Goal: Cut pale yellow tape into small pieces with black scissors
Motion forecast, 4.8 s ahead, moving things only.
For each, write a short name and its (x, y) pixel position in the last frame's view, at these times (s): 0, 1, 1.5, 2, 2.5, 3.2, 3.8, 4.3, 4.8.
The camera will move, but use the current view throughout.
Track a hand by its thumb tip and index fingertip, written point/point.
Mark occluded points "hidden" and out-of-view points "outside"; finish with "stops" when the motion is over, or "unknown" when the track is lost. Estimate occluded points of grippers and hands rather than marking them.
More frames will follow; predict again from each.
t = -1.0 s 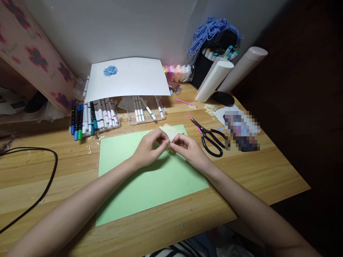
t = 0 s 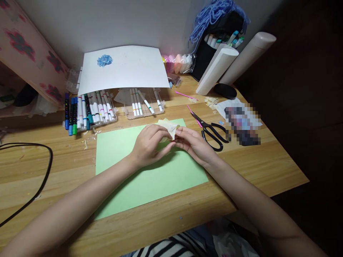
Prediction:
left hand: (173, 144)/(171, 139) (170, 137)/(169, 138) (169, 136)/(168, 138) (174, 141)/(170, 138) (170, 135)/(169, 138) (171, 137)/(170, 139) (173, 139)/(172, 140) (172, 137)/(170, 139) (174, 141)/(171, 142)
right hand: (176, 132)/(177, 135) (172, 137)/(176, 131) (171, 137)/(176, 133) (172, 136)/(177, 133) (170, 139)/(177, 136) (174, 138)/(179, 134) (177, 140)/(178, 141) (177, 136)/(180, 138) (175, 140)/(177, 141)

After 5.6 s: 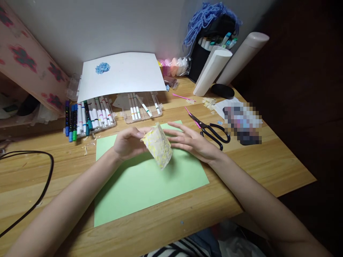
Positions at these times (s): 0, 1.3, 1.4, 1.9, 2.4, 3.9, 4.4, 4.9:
pale yellow tape sheet: (158, 146) (178, 140) (177, 139) (178, 135) (177, 134) (176, 134) (174, 135) (175, 141)
left hand: (144, 133)/(153, 140) (177, 154)/(177, 148) (174, 150)/(175, 146) (174, 149)/(178, 142) (176, 149)/(176, 142) (173, 150)/(177, 147) (171, 148)/(175, 147) (172, 148)/(174, 148)
right hand: (174, 141)/(167, 125) (178, 134)/(179, 144) (179, 134)/(179, 143) (175, 143)/(178, 139) (179, 145)/(180, 138) (177, 146)/(179, 136) (175, 143)/(178, 139) (173, 146)/(177, 148)

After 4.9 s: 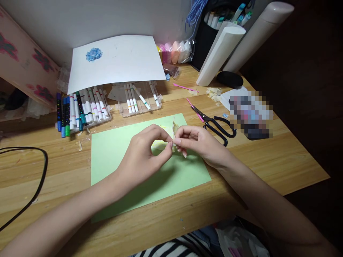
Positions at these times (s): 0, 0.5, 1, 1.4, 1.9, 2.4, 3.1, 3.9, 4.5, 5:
pale yellow tape sheet: (174, 136) (172, 138) (176, 138) (181, 138) (178, 149) (176, 145) (173, 137) (170, 125) (164, 143) (169, 142)
left hand: (171, 144)/(173, 144) (169, 136)/(168, 140) (171, 139)/(168, 136) (180, 137)/(175, 140) (179, 135)/(173, 143) (170, 127)/(165, 135) (179, 143)/(168, 144) (154, 131)/(156, 116) (159, 132)/(159, 121) (164, 136)/(165, 127)
right hand: (171, 142)/(176, 144) (179, 135)/(183, 139) (185, 132)/(188, 138) (190, 135)/(192, 141) (191, 128)/(192, 130) (179, 136)/(181, 140) (177, 136)/(184, 138) (189, 131)/(200, 122) (179, 146)/(175, 133) (177, 160)/(180, 159)

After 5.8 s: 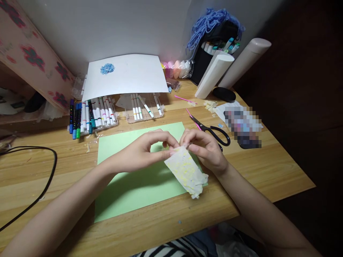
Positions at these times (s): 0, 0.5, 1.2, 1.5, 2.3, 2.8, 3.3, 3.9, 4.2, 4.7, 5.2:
pale yellow tape sheet: (186, 171) (174, 169) (165, 145) (163, 143) (160, 143) (162, 142) (163, 141) (164, 143) (164, 143) (177, 139) (177, 141)
left hand: (178, 151)/(179, 153) (175, 149)/(176, 156) (170, 137)/(171, 136) (173, 139)/(175, 136) (170, 137)/(169, 134) (169, 139)/(169, 135) (169, 137)/(170, 134) (171, 138)/(172, 133) (172, 139)/(173, 138) (172, 139)/(174, 135) (175, 143)/(177, 148)
right hand: (188, 148)/(185, 148) (184, 149)/(184, 150) (180, 135)/(180, 136) (169, 145)/(170, 142) (168, 146)/(166, 143) (170, 142)/(167, 142) (171, 141)/(169, 141) (171, 140)/(169, 141) (170, 141)/(167, 140) (179, 133)/(175, 129) (176, 136)/(170, 130)

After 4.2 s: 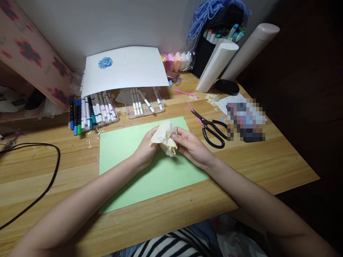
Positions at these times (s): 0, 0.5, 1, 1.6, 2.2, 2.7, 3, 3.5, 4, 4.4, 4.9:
pale yellow tape sheet: (165, 137) (178, 133) (178, 136) (182, 136) (182, 137) (180, 137) (178, 140) (178, 138) (173, 132) (174, 130) (173, 129)
left hand: (173, 133)/(174, 133) (173, 133)/(175, 129) (176, 137)/(178, 142) (183, 150)/(183, 146) (181, 149)/(180, 151) (179, 150)/(180, 149) (178, 141)/(181, 140) (177, 138)/(179, 141) (177, 141)/(179, 140) (173, 136)/(175, 140) (170, 132)/(178, 131)
right hand: (171, 135)/(168, 134) (179, 127)/(176, 124) (177, 130)/(171, 124) (180, 128)/(173, 122) (178, 130)/(177, 128) (179, 129)/(181, 127) (176, 128)/(178, 128) (180, 125)/(181, 127) (177, 131)/(179, 128) (179, 130)/(177, 128) (177, 131)/(175, 133)

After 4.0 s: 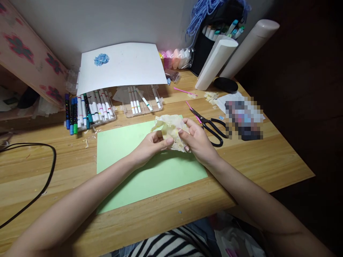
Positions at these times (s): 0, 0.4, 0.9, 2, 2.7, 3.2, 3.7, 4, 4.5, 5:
pale yellow tape sheet: (171, 131) (172, 129) (171, 128) (171, 138) (164, 134) (170, 137) stops
left hand: (175, 140)/(177, 139) (171, 135)/(173, 139) (168, 131)/(176, 130) (165, 140)/(170, 140) (161, 131)/(162, 127) (162, 127)/(163, 130) (164, 130)/(170, 133) (165, 127)/(170, 127) (165, 128)/(170, 128) (164, 125)/(170, 131)
right hand: (175, 130)/(177, 127) (177, 129)/(175, 127) (175, 130)/(173, 132) (175, 128)/(168, 133) (172, 131)/(169, 137) (177, 124)/(177, 131) (179, 122)/(176, 125) (177, 122)/(173, 124) (177, 123)/(177, 130) (176, 121)/(172, 122)

